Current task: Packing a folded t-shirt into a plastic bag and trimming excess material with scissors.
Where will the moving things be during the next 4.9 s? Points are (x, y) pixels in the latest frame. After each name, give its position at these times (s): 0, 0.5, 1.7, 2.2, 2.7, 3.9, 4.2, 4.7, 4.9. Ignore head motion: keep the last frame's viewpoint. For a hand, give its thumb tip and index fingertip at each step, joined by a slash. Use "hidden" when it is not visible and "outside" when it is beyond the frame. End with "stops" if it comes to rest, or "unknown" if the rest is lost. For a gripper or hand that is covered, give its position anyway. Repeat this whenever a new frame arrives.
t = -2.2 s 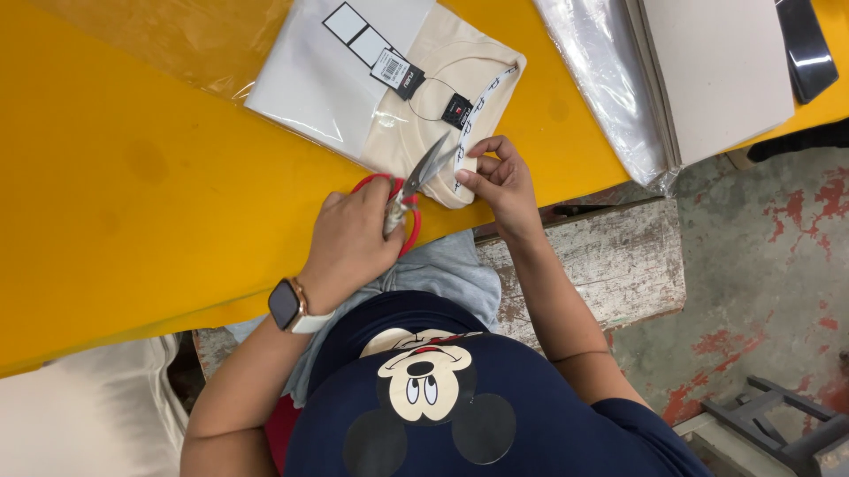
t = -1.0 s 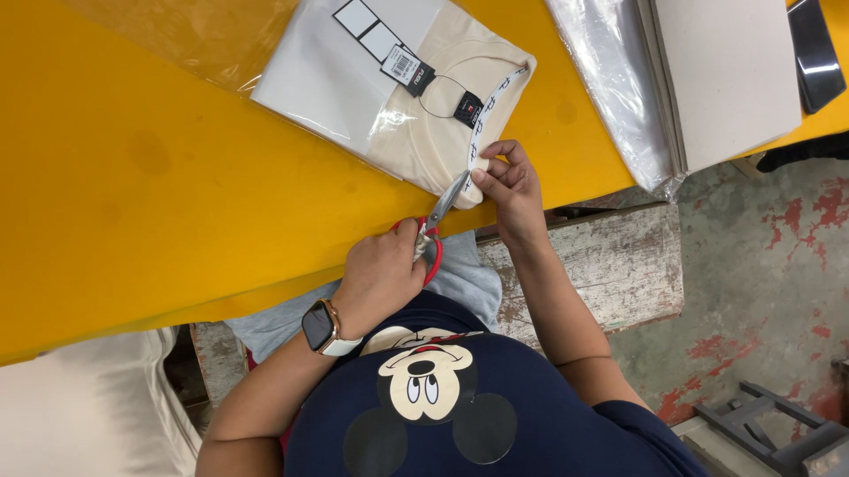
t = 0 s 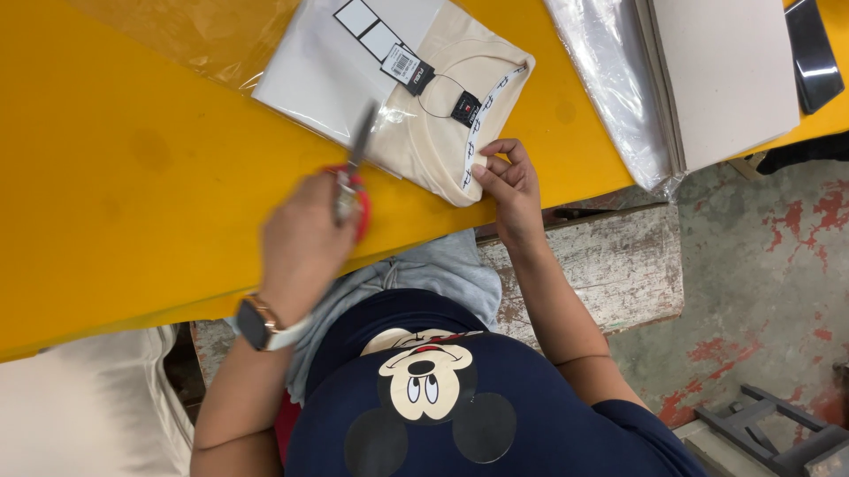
red-handled scissors: (350, 176) (157, 147) (150, 144) stops
left hand: (356, 209)/(337, 189) (165, 160)/(130, 154) (458, 199)/(452, 200) (458, 199)/(449, 201) (456, 197)/(448, 201) (453, 200)/(443, 201) (454, 201)/(443, 202) (455, 203)/(446, 197) (451, 200)/(452, 196)
right hand: (479, 168)/(488, 155) (469, 193)/(483, 161) (473, 193)/(475, 186) (476, 185)/(467, 185) (471, 184)/(469, 185) (472, 187)/(475, 188) (474, 186)/(473, 189) (479, 181)/(493, 171) (473, 189)/(493, 175)

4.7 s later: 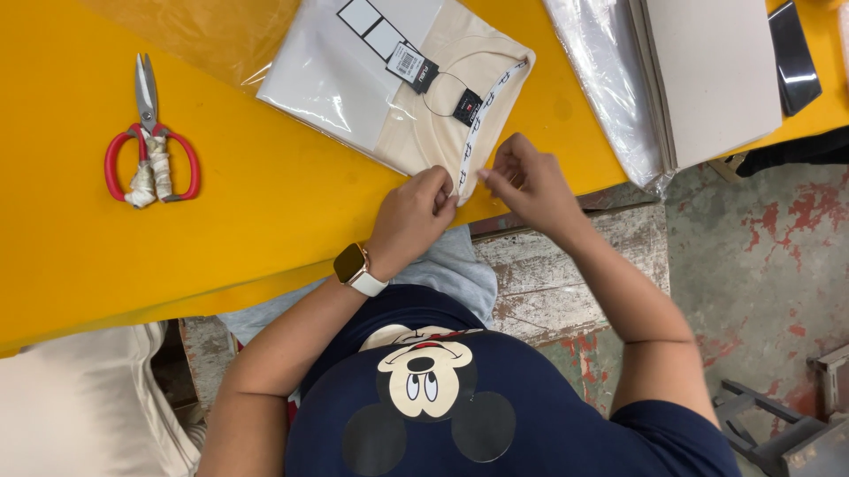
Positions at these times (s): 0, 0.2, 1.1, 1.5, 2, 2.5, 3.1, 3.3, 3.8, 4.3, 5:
red-handled scissors: (150, 135) (150, 135) (150, 135) (150, 135) (150, 135) (150, 135) (150, 135) (147, 138) (319, 176) (407, 210) (166, 146)
left hand: (455, 202)/(447, 195) (451, 199)/(453, 194) (448, 199)/(446, 199) (446, 197)/(443, 198) (444, 197)/(440, 200) (444, 202)/(442, 195) (250, 154)/(225, 157) (170, 169)/(120, 165) (315, 214)/(300, 179) (396, 232)/(384, 218) (187, 170)/(149, 163)
right hand: (479, 180)/(493, 170) (472, 188)/(491, 174) (462, 199)/(485, 192) (460, 197)/(483, 191) (458, 198)/(479, 189) (455, 200)/(469, 192) (463, 185)/(457, 184) (452, 188)/(447, 189) (469, 174)/(468, 180) (462, 178)/(466, 181) (462, 180)/(481, 159)

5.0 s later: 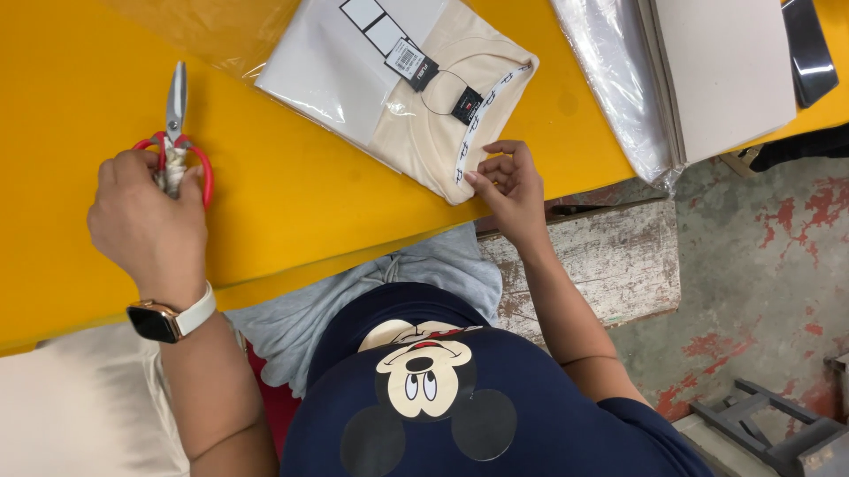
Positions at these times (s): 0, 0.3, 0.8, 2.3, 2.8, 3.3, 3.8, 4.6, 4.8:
red-handled scissors: (174, 144) (315, 152) (448, 141) (455, 141) (414, 177) (410, 200) (408, 196) (143, 162) (135, 156)
left hand: (195, 168)/(157, 162) (354, 181)/(334, 158) (451, 171)/(440, 141) (455, 171)/(447, 135) (412, 203)/(403, 177) (391, 229)/(399, 198) (389, 222)/(401, 192) (131, 176)/(99, 163) (330, 159)/(327, 110)
right hand: (467, 176)/(486, 154) (460, 177)/(486, 139) (471, 171)/(489, 143) (467, 170)/(482, 147) (470, 169)/(484, 148) (473, 170)/(486, 148) (474, 171)/(487, 150) (511, 212)/(507, 219) (474, 192)/(451, 169)

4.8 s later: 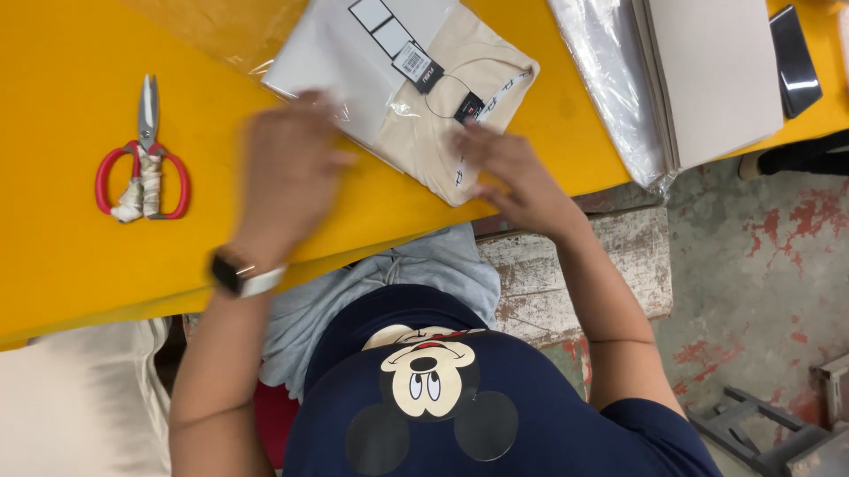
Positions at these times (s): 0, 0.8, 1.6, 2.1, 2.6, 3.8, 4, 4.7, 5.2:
folded cream t-shirt with tags: (402, 81) (405, 83) (405, 70) (389, 73) (389, 72) (390, 64) (390, 64) (391, 66) (373, 49)
clear plastic bag: (280, 29) (280, 29) outside outside outside outside outside outside (381, 47)
left hand: (338, 160)/(336, 113) (398, 161)/(401, 116) (443, 121)/(434, 43) (455, 101)/(447, 35) (455, 97)/(452, 42) (522, 254)/(526, 195) (530, 255)/(538, 211) (473, 39)/outside (496, 206)/(514, 135)
right hand: (478, 194)/(456, 172) (468, 216)/(464, 209) (528, 142)/(513, 124) (521, 131)/(510, 121) (543, 203)/(520, 204) (583, 178)/(562, 170) (552, 195)/(548, 179) (474, 127)/(470, 111) (427, 125)/(421, 96)

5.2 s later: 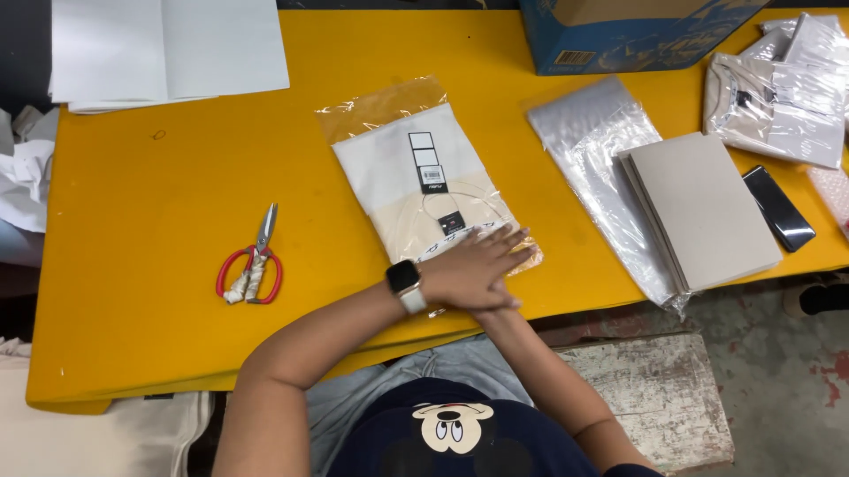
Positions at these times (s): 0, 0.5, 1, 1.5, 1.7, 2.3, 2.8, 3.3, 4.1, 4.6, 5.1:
red-handled scissors: (259, 253) (259, 253) (260, 248) (151, 246) stops
folded cream t-shirt with tags: (422, 189) (412, 175) (428, 187) (425, 202) (416, 229) (433, 235) (435, 83) (406, 149) (404, 179) stops
clear plastic bag: (428, 188) (433, 208) (457, 199) (455, 202) (435, 212) (433, 217) (435, 75) (418, 184) (417, 207) (413, 216) (415, 215)
left hand: (514, 305)/(528, 251) (492, 324)/(500, 314) (349, 201)/(335, 161) (242, 248)/(209, 220) (271, 220)/(261, 191) (380, 158)/(360, 159) (353, 93)/(350, 94) (369, 221)/(372, 187) (390, 251)/(392, 206) (390, 253)/(392, 208) (381, 249)/(395, 210)
right hand: (459, 243)/(456, 222) (449, 226)/(435, 204) (628, 259)/(593, 241) (386, 251)/(394, 208) (429, 266)/(412, 245) (494, 147)/(483, 163) (525, 93)/(530, 92) (426, 261)/(415, 249) (383, 313)/(375, 305) (423, 337)/(424, 336) (558, 272)/(555, 235)

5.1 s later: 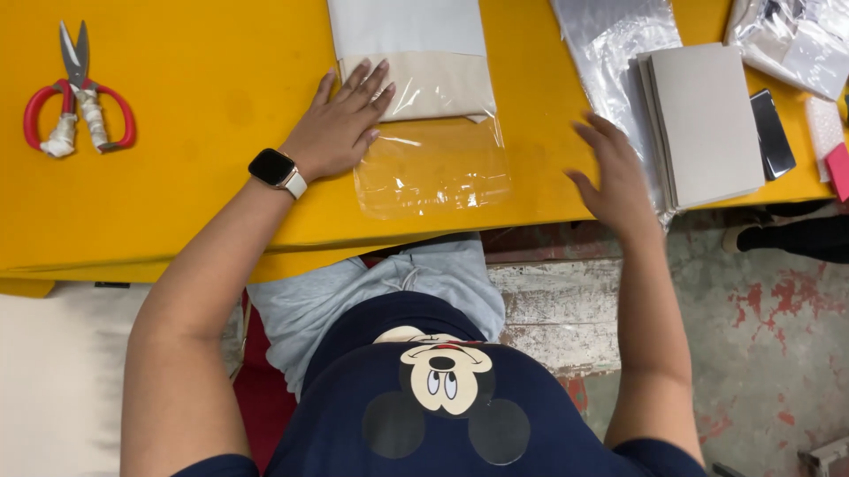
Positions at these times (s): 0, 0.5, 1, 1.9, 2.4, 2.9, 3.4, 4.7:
folded cream t-shirt with tags: (411, 44) (410, 64) (414, 91) (412, 93) (417, 86) (407, 102) (408, 96) (404, 89)
clear plastic bag: (419, 93) (423, 111) (422, 132) (412, 96) (418, 87) (407, 101) (408, 94) (404, 88)
left hand: (377, 131)/(395, 84) (386, 237)/(397, 162) (385, 238)/(398, 205) (338, 137)/(341, 145) (368, 111)/(346, 87) (412, 145)/(404, 67) (416, 143)/(406, 50) (410, 150)/(385, 83)
right hand: (568, 173)/(574, 130) (492, 189)/(478, 161) (502, 213)/(483, 191) (498, 115)/(489, 133) (491, 111)/(484, 134) (492, 135)/(489, 116) (417, 79)/(407, 35) (506, 96)/(514, 98)

